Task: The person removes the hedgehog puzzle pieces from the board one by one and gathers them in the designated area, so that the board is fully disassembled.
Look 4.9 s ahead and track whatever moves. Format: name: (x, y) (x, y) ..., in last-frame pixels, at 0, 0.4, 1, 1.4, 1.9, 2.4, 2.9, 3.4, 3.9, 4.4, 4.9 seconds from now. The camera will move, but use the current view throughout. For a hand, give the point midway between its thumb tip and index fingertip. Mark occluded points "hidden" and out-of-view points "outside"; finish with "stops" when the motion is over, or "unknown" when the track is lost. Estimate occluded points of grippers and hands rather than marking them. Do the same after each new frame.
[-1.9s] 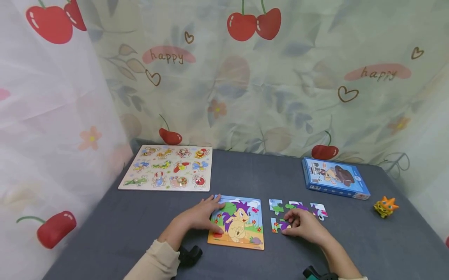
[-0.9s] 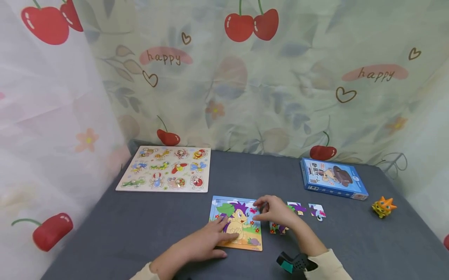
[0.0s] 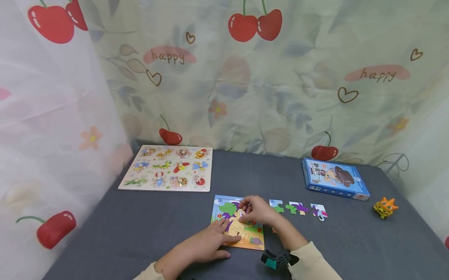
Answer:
jigsaw piece with cream hedgehog chest: (238, 222) (238, 221) (238, 221) (240, 221) (253, 219) (270, 221) (289, 224) (300, 226) (303, 228) stops
right hand: (238, 212) (237, 212) (237, 208) (239, 206) (251, 204) (267, 205) (285, 208) (295, 209) (299, 213) (298, 218) (301, 221)

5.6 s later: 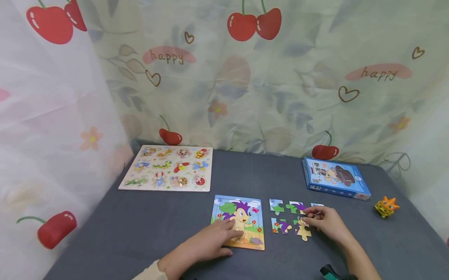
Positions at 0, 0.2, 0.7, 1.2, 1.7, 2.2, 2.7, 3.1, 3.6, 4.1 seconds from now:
jigsaw piece with hedgehog snout and red flowers: (253, 222) (253, 222) (253, 222) (253, 222) (252, 223) (252, 221) (251, 220) (251, 219) (260, 216) (282, 215)
right hand: (298, 213) (290, 210) (265, 209) (250, 210) (246, 215) (247, 212) (253, 213) (254, 212) (265, 207) (286, 208)

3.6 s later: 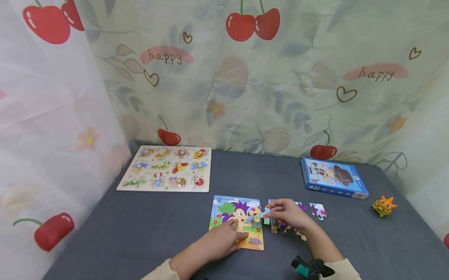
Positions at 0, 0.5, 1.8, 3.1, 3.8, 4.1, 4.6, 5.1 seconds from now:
jigsaw piece with hedgehog snout and red flowers: (259, 216) (281, 215) (324, 226) (322, 229) stops
left hand: (245, 239) (245, 239) (245, 239) (245, 239) (227, 221) (223, 219) (220, 223) (220, 223)
right hand: (264, 207) (285, 208) (323, 217) (323, 224) (310, 212) (293, 208) (266, 204) (238, 212)

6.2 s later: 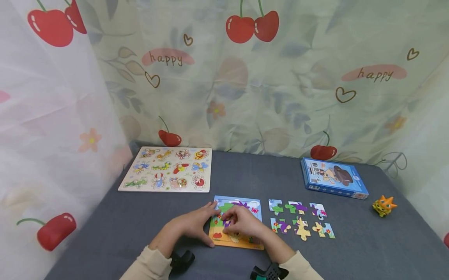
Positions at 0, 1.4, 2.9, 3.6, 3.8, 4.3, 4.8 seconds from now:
orange corner jigsaw piece with red apple: (220, 234) (223, 232) (267, 238) (283, 246) (283, 248) stops
right hand: (222, 223) (225, 218) (267, 223) (280, 229) (280, 231) (278, 234) (281, 237)

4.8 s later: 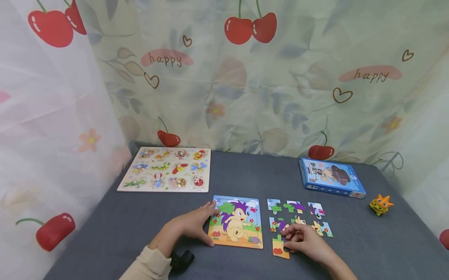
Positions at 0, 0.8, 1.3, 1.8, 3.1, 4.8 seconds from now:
jigsaw piece with hedgehog belly and feet: (235, 235) (235, 235) (235, 235) (235, 235) (235, 233) (264, 239)
right hand: (279, 236) (280, 239) (278, 233) (253, 222) (238, 229) (265, 229)

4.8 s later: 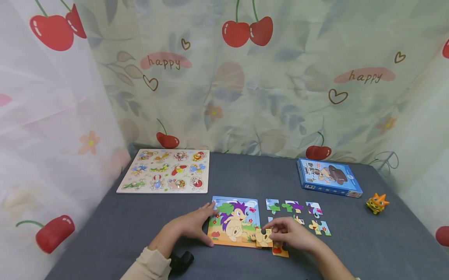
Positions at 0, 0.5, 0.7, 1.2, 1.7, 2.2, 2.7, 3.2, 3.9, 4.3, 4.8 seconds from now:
jigsaw piece with hedgehog belly and feet: (263, 238) (279, 240) (285, 241) (297, 243) (304, 249) stops
right hand: (264, 228) (279, 229) (286, 231) (297, 232) (304, 237) (303, 240) (305, 244) (304, 244) (300, 234) (284, 226) (262, 223)

